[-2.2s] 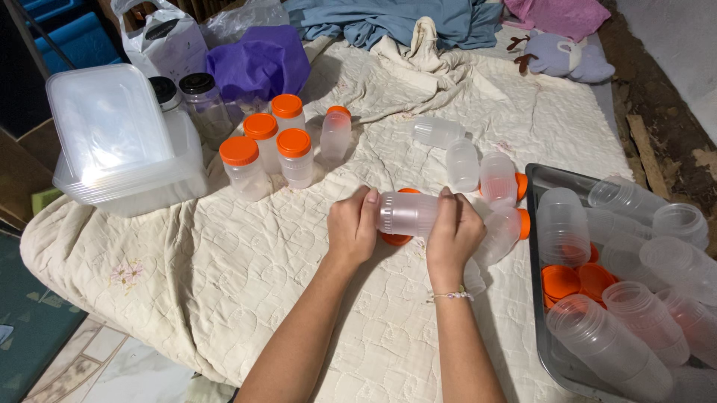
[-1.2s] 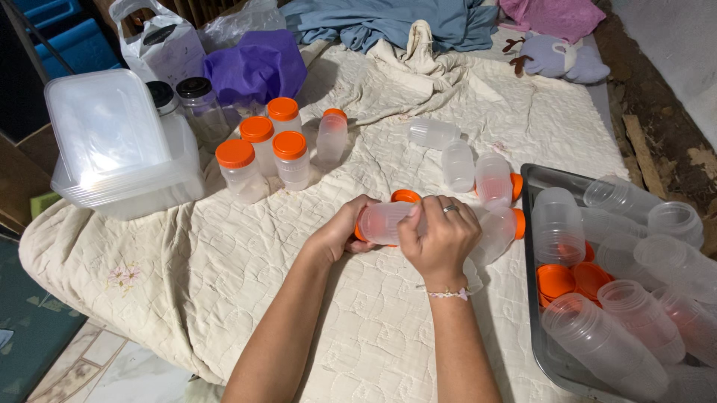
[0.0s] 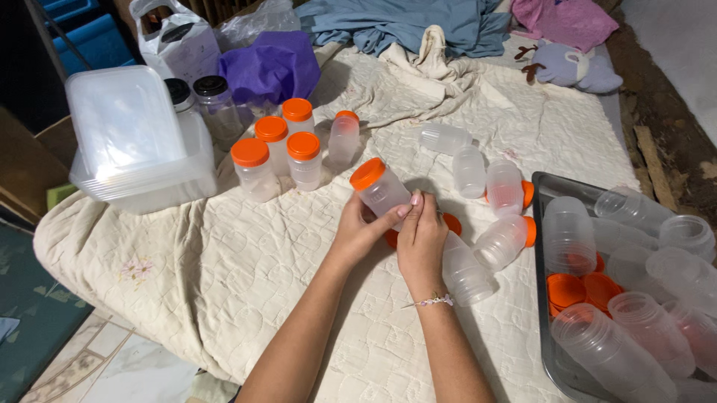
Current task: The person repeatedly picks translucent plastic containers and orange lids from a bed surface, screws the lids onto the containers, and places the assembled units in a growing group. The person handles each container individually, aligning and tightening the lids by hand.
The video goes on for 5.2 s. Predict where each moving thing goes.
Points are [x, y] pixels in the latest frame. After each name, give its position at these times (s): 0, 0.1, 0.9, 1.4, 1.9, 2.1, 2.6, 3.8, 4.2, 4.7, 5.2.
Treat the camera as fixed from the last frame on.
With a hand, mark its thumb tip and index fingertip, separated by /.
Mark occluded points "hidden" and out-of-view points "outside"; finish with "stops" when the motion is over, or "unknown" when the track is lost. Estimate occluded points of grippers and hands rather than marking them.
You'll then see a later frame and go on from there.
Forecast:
translucent jar with orange lid: [382, 193] [379, 194] [289, 189] stops
wide translucent plastic jar: [465, 270] [465, 270] [465, 270] [465, 270] [465, 270] [465, 270] [465, 270] [465, 270] [448, 269] [450, 252] [417, 216]
orange screw lid: [391, 238] [391, 238] [391, 238] [391, 238] [391, 238] [391, 238] [391, 238] [391, 238] [397, 238] [405, 238] [378, 212]
left hand: [402, 209]/[387, 186] [400, 210]/[387, 192] [312, 212]/[267, 196] [307, 214]/[263, 197] [305, 215]/[269, 201] [305, 213]/[268, 202] [302, 211]/[272, 205] [323, 209]/[309, 200] [425, 269]/[429, 232] [409, 245]/[409, 217] [376, 202]/[384, 192]
right hand: [415, 196]/[411, 196] [412, 198]/[408, 196] [391, 213]/[396, 211] [392, 214]/[397, 213] [391, 215]/[396, 215] [391, 215]/[395, 216] [390, 216]/[395, 217] [395, 215]/[400, 215] [438, 233]/[456, 224] [429, 251]/[448, 225] [432, 199]/[447, 193]

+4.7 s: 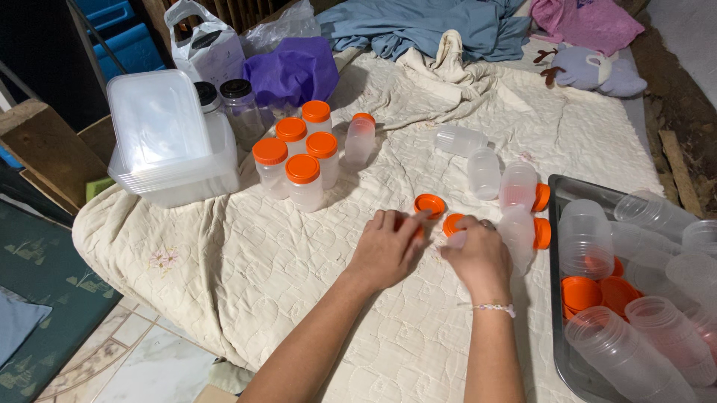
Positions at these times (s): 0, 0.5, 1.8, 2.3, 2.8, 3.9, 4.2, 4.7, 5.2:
wide translucent plastic jar: [459, 249] [428, 211] [400, 212] [396, 211] [397, 213] [399, 219] [412, 208] [401, 215] [401, 214]
orange screw lid: [416, 235] [389, 210] [369, 192] [373, 188] [385, 186] [402, 197] [431, 190] [438, 212] [439, 212]
left hand: [419, 242]/[419, 215] [388, 200]/[396, 191] [366, 195]/[371, 175] [394, 226]/[371, 174] [413, 249]/[372, 176] [402, 253]/[398, 189] [402, 241]/[396, 184] [385, 200]/[400, 209] [390, 210]/[396, 201]
right hand: [439, 250]/[459, 224] [442, 198]/[458, 193] [400, 212]/[404, 201] [401, 208]/[402, 197] [402, 247]/[409, 185] [401, 246]/[419, 179] [401, 225]/[444, 174] [437, 206]/[433, 187] [441, 202]/[437, 193]

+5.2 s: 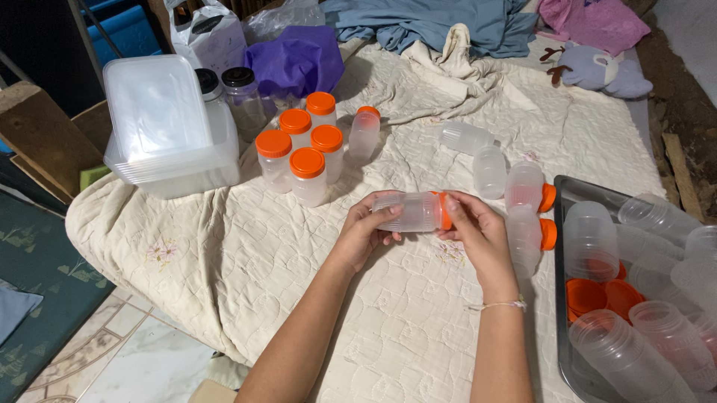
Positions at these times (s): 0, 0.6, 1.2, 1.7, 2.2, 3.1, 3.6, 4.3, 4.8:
wide translucent plastic jar: [407, 212] [405, 218] [399, 216] [402, 218] [325, 206] [266, 187] [263, 192] stops
orange screw lid: [445, 210] [436, 221] hidden hidden [322, 190] [262, 167] [259, 171] stops
left hand: [395, 207]/[401, 198] [381, 189]/[404, 212] [367, 188]/[386, 221] [376, 193]/[386, 211] [352, 213]/[310, 182] [285, 201]/[245, 189] [281, 199]/[221, 182] [450, 223]/[454, 189] [441, 222]/[448, 198]
right hand: [448, 201]/[443, 190] [434, 201]/[433, 191] [435, 201]/[425, 205] [439, 199]/[428, 208] [439, 194]/[420, 201] [407, 218]/[413, 222] [434, 217]/[445, 207] [450, 227]/[457, 209] [463, 218]/[473, 200]

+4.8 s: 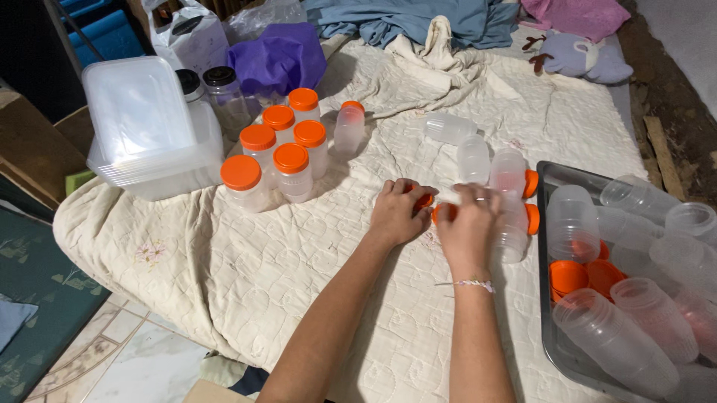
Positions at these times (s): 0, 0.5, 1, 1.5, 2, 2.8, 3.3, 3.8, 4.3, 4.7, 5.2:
ribbed translucent plastic jar: [511, 231] [501, 210] [480, 191] [428, 187] [414, 191] [402, 186] [404, 185] [408, 188] [404, 191] [409, 189] [416, 191]
small orange screw lid: [422, 200] [400, 182] [390, 180] [384, 192] [382, 182] [370, 177] [372, 178] [381, 177] [379, 177] [381, 177] [382, 185]
left hand: [426, 214]/[432, 191] [420, 186]/[401, 173] [381, 167]/[392, 165] [384, 169]/[392, 173] [377, 167]/[398, 157] [368, 163]/[379, 158] [369, 162]/[382, 161] [377, 159]/[392, 171] [373, 158]/[389, 170] [377, 159]/[390, 172] [381, 163]/[392, 187]
right hand: [447, 210]/[456, 191] [476, 220]/[515, 198] [487, 182]/[502, 166] [412, 197]/[450, 165] [393, 201]/[431, 178] [407, 208]/[431, 179] [408, 204]/[432, 175] [424, 188]/[432, 194] [417, 196]/[426, 188] [416, 193]/[429, 184] [417, 188]/[432, 182]

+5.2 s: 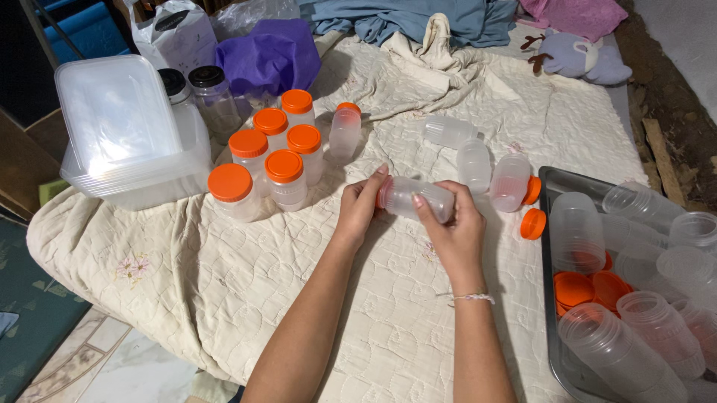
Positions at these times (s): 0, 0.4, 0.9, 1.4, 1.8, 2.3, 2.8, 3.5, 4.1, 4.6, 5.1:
ribbed translucent plastic jar: [418, 199] [417, 202] [414, 204] [416, 204] [415, 199] [366, 178] [356, 163] [355, 151] [369, 157] [347, 132] [333, 126]
small orange screw lid: [382, 193] [381, 197] [382, 199] [387, 198] [387, 181] [371, 162] [366, 149] [363, 127] [392, 144] [349, 112] [335, 106]
left hand: [381, 169]/[392, 194] [384, 170]/[389, 200] [385, 170]/[387, 200] [388, 172]/[387, 201] [388, 173]/[388, 180] [377, 178]/[345, 146] [359, 180]/[326, 161] [351, 185]/[332, 169] [353, 186]/[344, 184] stops
right hand: [420, 197]/[435, 190] [422, 193]/[439, 204] [425, 191]/[438, 213] [433, 189]/[437, 217] [432, 189]/[424, 197] [415, 202]/[428, 198] [413, 206]/[425, 200] [409, 210]/[422, 204] [365, 146]/[381, 168] [339, 152]/[367, 117] [328, 149]/[353, 109]

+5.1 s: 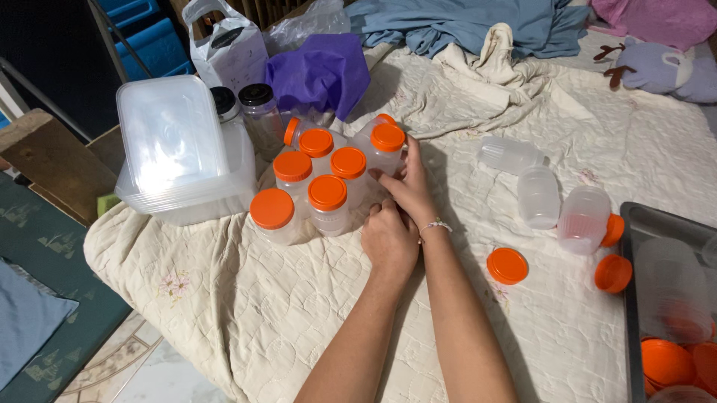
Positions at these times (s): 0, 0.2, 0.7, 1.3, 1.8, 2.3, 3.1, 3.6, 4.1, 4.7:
wide translucent plastic jar: [278, 221] [278, 221] [278, 221] [278, 221] [278, 221] [278, 221] [278, 221] [277, 239] [283, 222] [288, 220]
orange screw lid: [271, 208] [271, 208] [271, 208] [271, 208] [271, 208] [271, 208] [271, 208] [291, 215] [283, 194] [290, 190]
ribbed translucent plastic jar: [383, 154] [394, 150] [402, 158] [397, 143] [384, 154] [379, 160] stops
small orange screw lid: [388, 137] [397, 134] [421, 135] [415, 123] [387, 138] [376, 141] stops
translucent jar with orange lid: [298, 132] [298, 132] [306, 134] [314, 136] [341, 135] [350, 137] [337, 132] stops
left hand: [405, 213]/[395, 213] [400, 211]/[395, 209] [347, 126]/[352, 117] [316, 123]/[304, 136] [346, 129]/[336, 109] [356, 141]/[352, 115] [277, 167]/[290, 163] [293, 256]/[273, 205] [302, 244]/[270, 219] [300, 245]/[271, 220]
right hand: [374, 173]/[403, 130] [376, 165]/[407, 128] [408, 145]/[401, 141] [397, 149]/[416, 130] [383, 175]/[395, 139] [385, 193]/[386, 149] [398, 208]/[413, 170] [403, 238]/[410, 209] [400, 246]/[404, 222] [399, 245]/[400, 223]

